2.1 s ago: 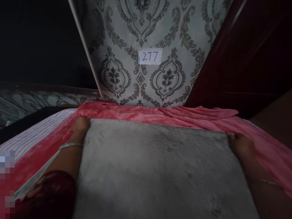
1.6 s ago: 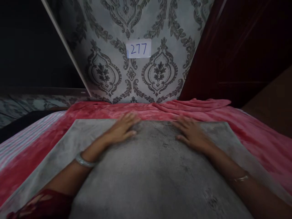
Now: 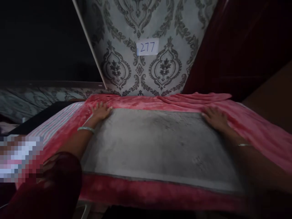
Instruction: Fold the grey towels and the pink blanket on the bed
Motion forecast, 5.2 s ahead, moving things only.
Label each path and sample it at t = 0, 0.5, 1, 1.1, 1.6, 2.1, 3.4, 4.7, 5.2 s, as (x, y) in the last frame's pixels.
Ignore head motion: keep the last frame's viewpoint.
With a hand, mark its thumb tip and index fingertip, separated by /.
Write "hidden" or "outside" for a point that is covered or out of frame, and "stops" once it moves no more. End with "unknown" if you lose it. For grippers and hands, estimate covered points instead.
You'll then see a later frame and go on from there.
grey towel: (157, 143) (157, 143) (157, 143) (157, 143) (157, 143) (157, 143) (157, 143) (135, 145) (139, 146)
right hand: (200, 112)/(201, 107) (167, 138)/(164, 125) (179, 173)/(169, 155) (181, 176)/(171, 158) (147, 159)/(144, 143) (149, 194)/(139, 174) (107, 165)/(103, 153) (91, 138)/(92, 128) (78, 157)/(75, 144)

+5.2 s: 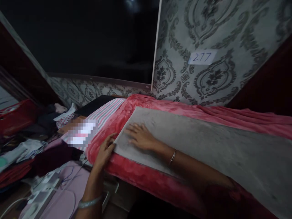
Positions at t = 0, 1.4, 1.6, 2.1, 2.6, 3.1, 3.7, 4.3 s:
left hand: (116, 144)/(117, 135) (148, 118)/(149, 112) (148, 117)/(149, 112) (158, 114)/(158, 110) (180, 123)/(181, 120) (211, 117)/(210, 123) (226, 117)/(223, 121) (234, 123)/(232, 130)
right hand: (129, 142)/(125, 130) (147, 134)/(141, 126) (157, 136)/(152, 125) (182, 130)/(175, 121) (190, 182)/(174, 163) (203, 138)/(196, 127) (240, 144)/(217, 135) (274, 211)/(232, 180)

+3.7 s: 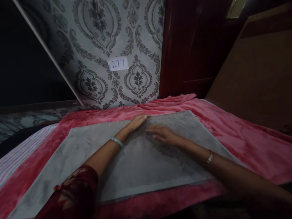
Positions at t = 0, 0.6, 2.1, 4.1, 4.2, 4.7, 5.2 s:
grey towel: (137, 152) (137, 152) (137, 152) (137, 152) (140, 153) (154, 152) (161, 141)
left hand: (148, 116)/(152, 117) (158, 117)/(163, 121) (157, 131)/(156, 122) unknown
right hand: (152, 139)/(143, 135) (171, 192)/(152, 177) (181, 126)/(183, 118) unknown

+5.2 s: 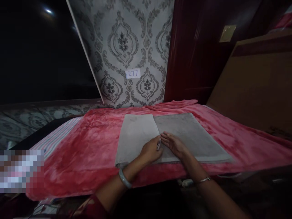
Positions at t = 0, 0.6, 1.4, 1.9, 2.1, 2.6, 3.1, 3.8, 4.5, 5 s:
left hand: (160, 151)/(163, 139) (160, 156)/(162, 155) (137, 159)/(141, 155) (126, 162)/(132, 151) (119, 163)/(123, 149) (118, 163)/(121, 148) (118, 164)/(122, 150) (118, 164)/(123, 150) (120, 153)/(126, 144) (127, 133)/(133, 129)
right hand: (165, 135)/(164, 133) (157, 132)/(157, 125) (156, 136)/(156, 128) (157, 138)/(154, 131) (157, 138)/(154, 132) (153, 129)/(153, 122) (155, 127)/(153, 122) (156, 134)/(158, 125) (138, 158)/(133, 145) (130, 160)/(124, 147)

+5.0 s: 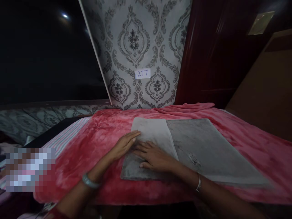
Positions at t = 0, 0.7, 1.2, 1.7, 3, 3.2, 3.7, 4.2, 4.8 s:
grey towel: (178, 149) (178, 149) (178, 149) (178, 149) (178, 149) (174, 149) (171, 148) (159, 144) (130, 150)
left hand: (136, 140)/(142, 134) (148, 125)/(151, 121) (142, 125)/(144, 120) (153, 184)/(161, 162) (148, 185)/(147, 163) (133, 169)/(131, 155) (135, 159)/(135, 152) (124, 153)/(125, 143) (83, 164)/(84, 163)
right hand: (138, 170)/(131, 153) (137, 172)/(128, 156) (142, 157)/(135, 151) (153, 130)/(150, 125) (137, 124)/(136, 121) (137, 124)/(137, 122) (147, 126)/(147, 123) (146, 109)/(148, 108) (119, 126)/(120, 125)

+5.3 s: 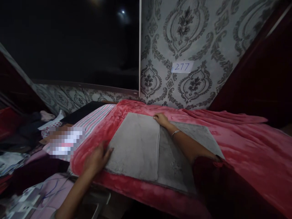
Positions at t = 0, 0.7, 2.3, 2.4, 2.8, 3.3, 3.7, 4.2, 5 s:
grey towel: (162, 149) (161, 147) (168, 151) (169, 153) (149, 147) (145, 145) (143, 146) stops
left hand: (111, 146)/(108, 141) (153, 163)/(156, 150) (174, 173)/(177, 159) (165, 158)/(167, 146) (133, 123)/(139, 128) (138, 129)/(137, 128) (129, 130)/(130, 129) (128, 130)/(128, 129) (129, 133)/(121, 119)
right hand: (154, 117)/(152, 116) (159, 131)/(157, 123) (227, 155)/(219, 149) (216, 143)/(209, 136) (130, 146)/(129, 134) (183, 142)/(180, 138) (184, 145)/(181, 140) (184, 146)/(181, 141) (169, 141)/(170, 132)

